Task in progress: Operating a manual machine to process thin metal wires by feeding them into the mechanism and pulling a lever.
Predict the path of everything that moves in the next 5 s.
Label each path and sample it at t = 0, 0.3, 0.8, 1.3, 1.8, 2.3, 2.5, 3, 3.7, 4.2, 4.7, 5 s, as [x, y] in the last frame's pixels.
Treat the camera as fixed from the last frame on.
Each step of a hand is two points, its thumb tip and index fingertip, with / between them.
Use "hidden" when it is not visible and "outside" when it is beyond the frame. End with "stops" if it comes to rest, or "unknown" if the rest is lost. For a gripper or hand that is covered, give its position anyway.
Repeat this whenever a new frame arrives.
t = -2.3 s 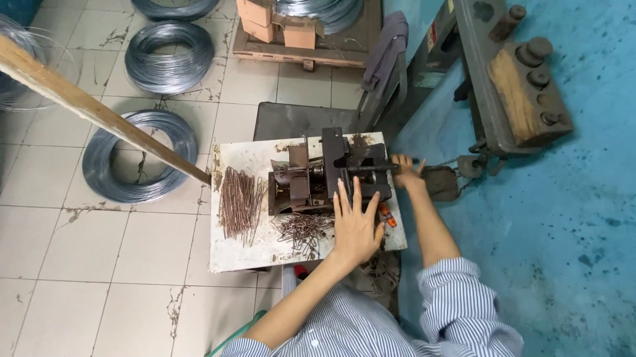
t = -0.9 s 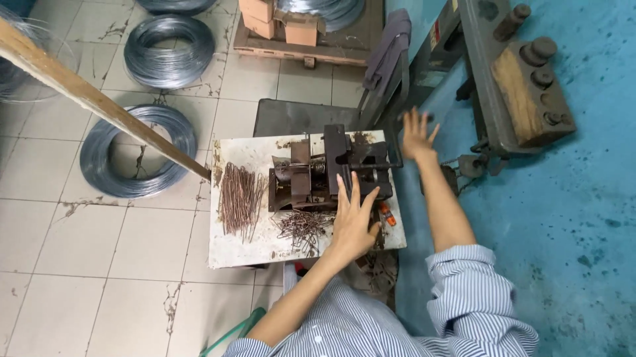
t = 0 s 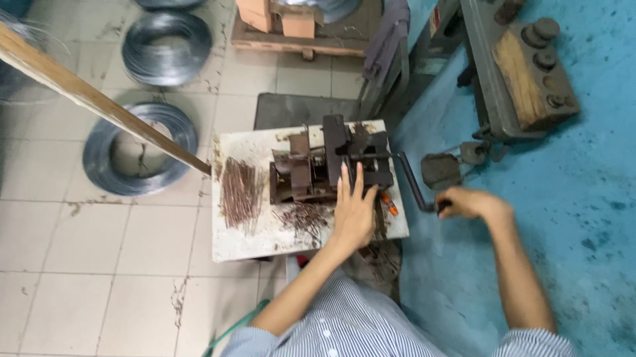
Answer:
black metal crank handle: [413, 182] [417, 138] [395, 136] [395, 168] [405, 185] [419, 145] [412, 123] [398, 154] [399, 165] stops
black hinged clamp lever: [346, 163] [344, 161] [343, 164] [344, 165] [344, 165] [345, 164] [347, 163] [347, 163] [350, 165] [349, 154] [330, 73] [326, 65]
left hand: [370, 210]/[375, 187] [362, 202]/[375, 183] [368, 209]/[373, 189] [372, 209]/[374, 182] [372, 208]/[375, 182] [377, 210]/[377, 187] [378, 209]/[377, 187] [378, 208]/[374, 184] [380, 204]/[376, 179] [317, 165]/[304, 146] stops
right hand: [444, 218]/[439, 212] [458, 133]/[454, 134] [409, 130]/[404, 93] [395, 188]/[395, 174] [423, 218]/[423, 211] [467, 129]/[468, 132] [433, 107]/[446, 86] [410, 147]/[398, 134] [374, 206]/[389, 187] [348, 189]/[359, 178] [327, 56]/[345, 42] [320, 51]/[330, 37]

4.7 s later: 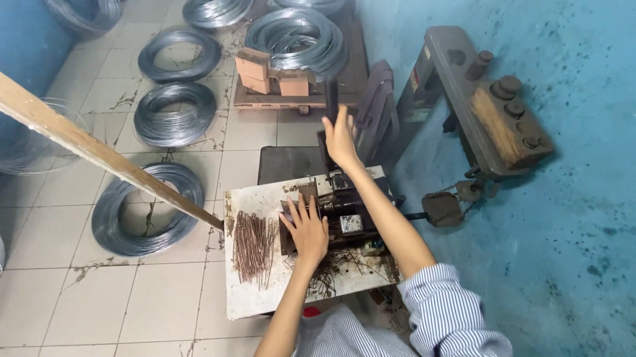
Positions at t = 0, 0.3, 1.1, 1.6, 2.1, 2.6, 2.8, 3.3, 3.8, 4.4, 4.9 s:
black hinged clamp lever: [331, 134] [326, 126] [323, 122] stops
left hand: [325, 216]/[312, 198] [324, 215]/[312, 198] [324, 216]/[317, 190] [322, 218]/[313, 193] [314, 220]/[292, 200] [267, 254]/[253, 244] [270, 259]/[261, 248] [272, 243]/[269, 240] [276, 251]/[267, 243] [271, 253]/[268, 249] [279, 241]/[273, 239]
right hand: [326, 119]/[340, 105] [319, 113]/[326, 101] [394, 182]/[390, 191] [410, 187]/[406, 195] [402, 176]/[405, 175] [296, 222]/[292, 222] [282, 245]/[278, 246] [287, 249]/[283, 248] [287, 252]/[284, 250] [295, 271]/[290, 261] [295, 275]/[291, 265]

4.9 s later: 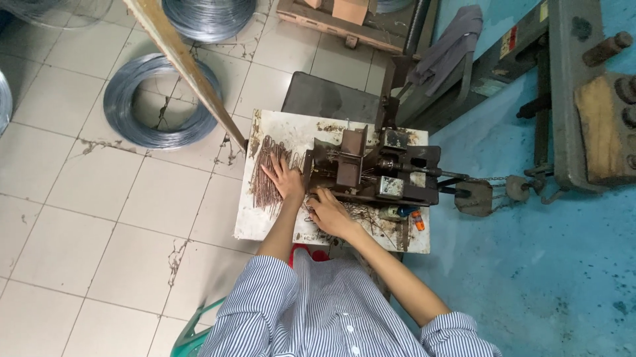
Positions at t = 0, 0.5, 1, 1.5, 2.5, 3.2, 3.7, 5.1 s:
thin copper-colored wire piece: hidden [301, 154] [356, 158] [367, 157] [361, 165] [357, 168] [359, 170] [364, 178]
left hand: [301, 177]/[295, 173] [304, 159]/[300, 157] [347, 172]/[347, 164] [316, 169]/[319, 162] [346, 176]/[359, 152] [347, 174]/[360, 152] [372, 187]/[359, 151] [363, 188]/[373, 151]
right hand: [312, 217]/[311, 206] [313, 202]/[314, 175] [385, 171]/[383, 168] [414, 163]/[410, 163] [384, 167]/[385, 164] [350, 199]/[355, 187] [359, 211]/[361, 203] [453, 169]/[458, 167]

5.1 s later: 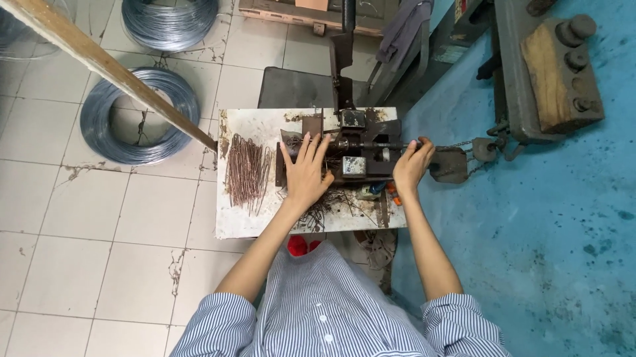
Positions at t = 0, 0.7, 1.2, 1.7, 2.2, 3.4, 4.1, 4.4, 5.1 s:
black metal crank handle: [417, 151] [414, 150] [425, 147] [423, 111] [411, 150] [413, 151] [412, 155] [414, 153] [404, 157]
black hinged clamp lever: [346, 40] [346, 40] [346, 40] [346, 40] [346, 40] [359, 77] [363, 163] stops
left hand: [328, 173]/[330, 135] [327, 172]/[324, 132] [328, 172]/[319, 132] [328, 174]/[327, 134] [331, 173]/[329, 133] [373, 95]/[349, 79] [389, 217]/[379, 212] [395, 257]/[391, 219] [407, 224]/[410, 193]
right hand: [415, 141]/[420, 139] [413, 141]/[414, 139] [415, 141]/[408, 158] [410, 139]/[412, 127] [413, 140]/[408, 157] [403, 138]/[402, 137] [403, 139]/[402, 138] [410, 137]/[405, 137] [403, 172]/[407, 160]

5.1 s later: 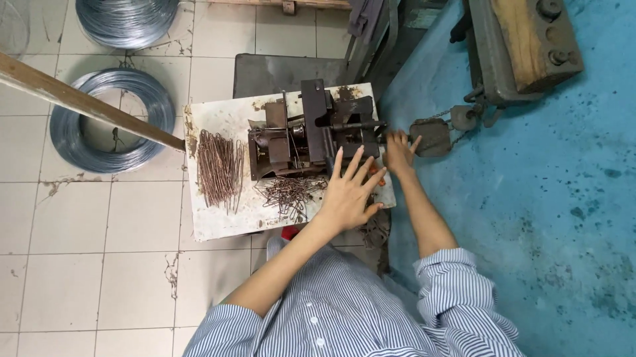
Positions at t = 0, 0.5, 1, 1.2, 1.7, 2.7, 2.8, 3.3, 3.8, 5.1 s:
black metal crank handle: [384, 133] [387, 154] [412, 117] [400, 91] [382, 123] [393, 84] [385, 93] [385, 139] [404, 148] [389, 138]
left hand: [384, 205]/[385, 171] [375, 203]/[382, 160] [375, 193]/[371, 162] [374, 190]/[370, 159] [371, 189]/[367, 163] [376, 189]/[373, 161] [375, 188]/[373, 161] [375, 186]/[371, 160] [374, 195]/[371, 152] [373, 186]/[371, 153]
right hand: [384, 149]/[388, 136] [407, 180]/[406, 178] [441, 100]/[460, 102] [425, 56]/[454, 34] [383, 136]/[383, 111] [410, 52]/[417, 29] [397, 67]/[400, 40] [395, 163]/[389, 151] [436, 177]/[444, 162] [390, 164]/[390, 149]

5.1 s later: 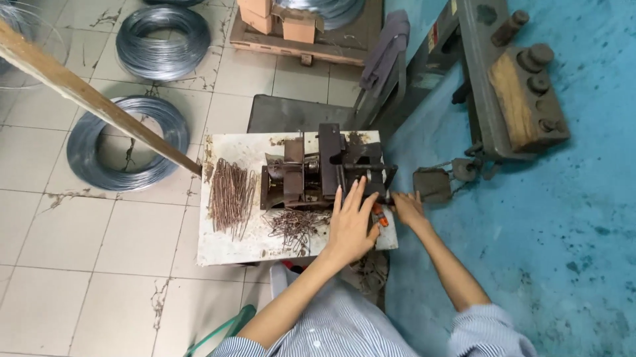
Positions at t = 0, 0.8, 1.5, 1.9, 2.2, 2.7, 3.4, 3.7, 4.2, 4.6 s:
black metal crank handle: [391, 182] [412, 150] [393, 173] [398, 197] [411, 187] [406, 136] [391, 158] [392, 180] stops
black hinged clamp lever: [340, 175] [340, 176] [339, 176] [341, 174] [341, 174] [342, 173] [341, 174] [341, 175] [344, 187] [349, 154]
left hand: [376, 225]/[377, 194] [377, 228]/[382, 198] [377, 226]/[376, 198] [378, 225]/[377, 199] [383, 237]/[382, 201] [381, 237]/[382, 204] [379, 232]/[378, 203] [380, 232]/[379, 202] [338, 184]/[338, 163] [315, 168]/[300, 146]
right hand: [390, 208]/[392, 193] [457, 137]/[459, 135] [391, 193]/[392, 173] [413, 238]/[409, 227] [444, 218]/[440, 218] [425, 122]/[439, 96] [396, 149]/[399, 135] [388, 208]/[394, 189] [333, 240]/[357, 227] [337, 148]/[350, 142]

